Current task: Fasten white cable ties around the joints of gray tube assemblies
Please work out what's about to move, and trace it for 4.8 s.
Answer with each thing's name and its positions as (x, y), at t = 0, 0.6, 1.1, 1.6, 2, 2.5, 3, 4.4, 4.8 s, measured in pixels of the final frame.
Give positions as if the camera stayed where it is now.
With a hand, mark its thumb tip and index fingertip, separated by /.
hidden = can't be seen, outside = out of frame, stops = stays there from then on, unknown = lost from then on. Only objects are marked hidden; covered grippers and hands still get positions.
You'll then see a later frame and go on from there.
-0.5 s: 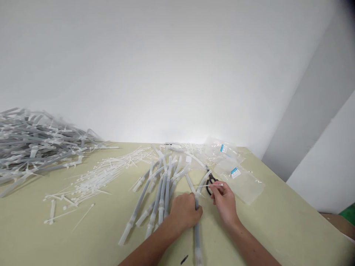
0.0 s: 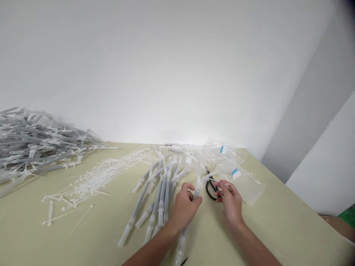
white cable tie: (211, 180) (201, 187) (199, 188) (199, 190) (201, 189) (203, 188) (202, 187) (201, 191) (201, 191)
left hand: (200, 197)/(195, 192) (200, 190)/(199, 187) (201, 189)/(196, 179) (200, 193)/(200, 179) (199, 195)/(199, 178) (198, 198)/(206, 185) (197, 197)/(202, 183) (197, 194)/(197, 184) (199, 196)/(198, 190)
right hand: (220, 183)/(220, 182) (207, 187)/(203, 185) (208, 189)/(201, 182) (206, 191)/(202, 184) (209, 190)/(204, 184) (210, 190)/(205, 184) (209, 190)/(205, 186) (205, 193)/(201, 192) (205, 195)/(201, 195)

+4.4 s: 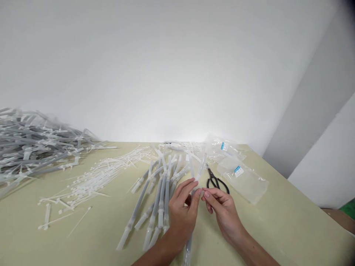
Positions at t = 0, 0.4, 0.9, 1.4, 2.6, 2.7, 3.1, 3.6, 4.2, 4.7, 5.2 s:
left hand: (198, 194)/(197, 183) (199, 196)/(199, 190) (197, 194)/(197, 187) (199, 194)/(194, 182) (197, 187)/(196, 178) (197, 187)/(197, 179) (198, 188)/(197, 187) (205, 191)/(209, 195) (201, 189)/(203, 190) (199, 188)/(201, 191) (193, 181)/(195, 186)
right hand: (206, 193)/(202, 192) (206, 195)/(202, 195) (202, 197)/(201, 197) (204, 196)/(203, 201) (227, 178)/(220, 182) (221, 181)/(216, 186) (207, 190)/(203, 192) (203, 193)/(201, 199) (201, 194)/(201, 202) (200, 195)/(198, 203) (197, 196)/(195, 189)

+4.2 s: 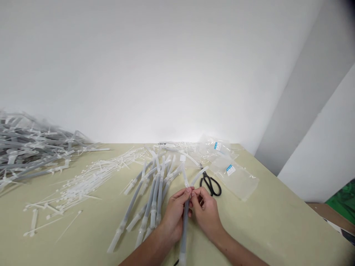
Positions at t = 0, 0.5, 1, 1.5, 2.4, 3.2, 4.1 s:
gray Y-shaped tube assembly: (187, 199) (186, 198) (183, 196) (191, 197) (197, 200) stops
white cable tie: (191, 191) (190, 191) (190, 188) (194, 187) (201, 187) (198, 186) (192, 188)
left hand: (192, 189)/(195, 189) (190, 188)/(193, 191) (184, 182)/(187, 187) (190, 184)/(192, 189) (170, 175)/(174, 178) (190, 190)/(192, 200) (189, 194)/(191, 205)
right hand: (192, 193)/(192, 202) (191, 195)/(190, 202) (188, 196)/(187, 190) (197, 187)/(191, 186) (197, 189)/(192, 188) (195, 187)/(194, 198) (195, 186)/(193, 195)

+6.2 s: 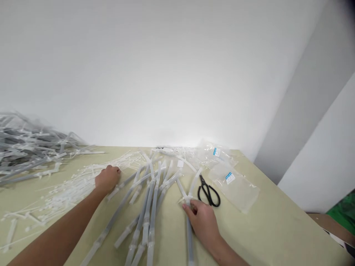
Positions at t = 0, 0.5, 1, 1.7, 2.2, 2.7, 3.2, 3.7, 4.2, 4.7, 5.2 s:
gray Y-shaped tube assembly: (188, 210) (186, 213) (186, 213) (186, 215) (181, 202) (196, 201) (193, 200) (193, 201) (198, 202) (203, 206) (201, 207)
white cable tie: (184, 199) (181, 203) (181, 203) (183, 203) (182, 187) (189, 189) (187, 187) (187, 187) (191, 190) (199, 194) (196, 194)
white cable tie: hidden (116, 165) (184, 188) (201, 198) (198, 195) (193, 195) (192, 194) (187, 196) (193, 194) (198, 199) (194, 199)
left hand: (120, 171)/(121, 173) (117, 166)/(117, 166) (175, 194)/(178, 190) (193, 221)/(182, 227) (185, 197)/(181, 206) (199, 213)/(191, 218) (194, 209)/(190, 217) (195, 212)/(189, 220) (197, 216)/(192, 225) (203, 224)/(196, 229) (202, 222)/(195, 228)
right hand: (186, 204)/(190, 215) (193, 197)/(191, 205) (199, 195)/(194, 187) (208, 189)/(206, 188) (211, 192)/(211, 188) (202, 194)/(199, 193) (202, 194)/(201, 191) (202, 195)/(200, 193) (204, 198)/(203, 194) (206, 201)/(204, 197) (203, 200)/(196, 199)

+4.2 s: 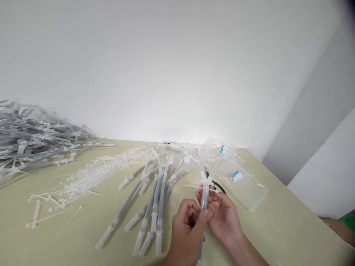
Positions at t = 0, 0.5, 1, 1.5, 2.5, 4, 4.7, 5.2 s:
gray Y-shaped tube assembly: (205, 196) (211, 200) (208, 200) (204, 199) (199, 201) (200, 204) (200, 205) (201, 198)
white cable tie: (199, 184) (206, 189) (204, 188) (201, 186) (198, 189) (203, 190) (204, 188) (204, 187)
white cable tie: (200, 188) (206, 193) (201, 193) (198, 192) (196, 194) (194, 199) (195, 199) (197, 192)
left hand: (205, 209)/(199, 217) (211, 217)/(203, 221) (210, 214)/(203, 220) (208, 212)/(201, 219) (193, 200)/(198, 192) (193, 202)/(194, 202) (195, 197)/(196, 204) (205, 207)/(204, 209)
right hand: (212, 193)/(211, 189) (214, 195)/(212, 191) (212, 194)/(204, 193) (209, 195)/(199, 193) (203, 195)/(197, 197) (199, 196)/(195, 200) (200, 194)/(195, 201) (206, 192)/(197, 188)

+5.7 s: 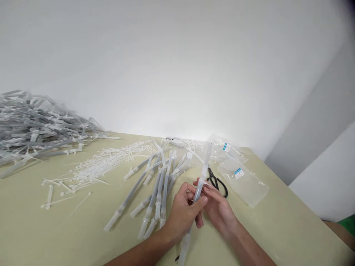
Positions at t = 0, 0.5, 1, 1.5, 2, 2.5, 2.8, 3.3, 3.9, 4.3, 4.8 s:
gray Y-shaped tube assembly: (199, 191) (199, 192) (196, 195) (192, 195) (190, 196) (190, 194) (188, 193) (185, 191) (188, 193) (184, 170) (191, 171)
white cable tie: (201, 181) (201, 183) (196, 182) (190, 183) (188, 184) (188, 182) (187, 181) (184, 179) (187, 180) (182, 155) (191, 157)
white cable tie: (200, 185) (203, 187) (200, 187) (196, 190) (194, 191) (194, 189) (193, 187) (189, 186) (198, 187) (200, 188) (203, 188)
left hand: (206, 196)/(199, 198) (203, 192)/(203, 201) (195, 184)/(201, 201) (193, 188)/(191, 209) (191, 190)/(189, 207) (190, 185)/(191, 198) (189, 183)/(188, 194) (188, 182)/(187, 192) (189, 182)/(190, 193) (187, 166)/(190, 163) (195, 174)/(196, 168)
right hand: (206, 188)/(200, 182) (206, 186)/(202, 186) (203, 188)/(201, 194) (199, 189)/(197, 195) (197, 192)/(195, 194) (198, 191)/(196, 193) (201, 190)/(196, 191) (201, 193)/(194, 190) (198, 191)/(193, 191) (186, 203)/(184, 206) (205, 186)/(202, 196)

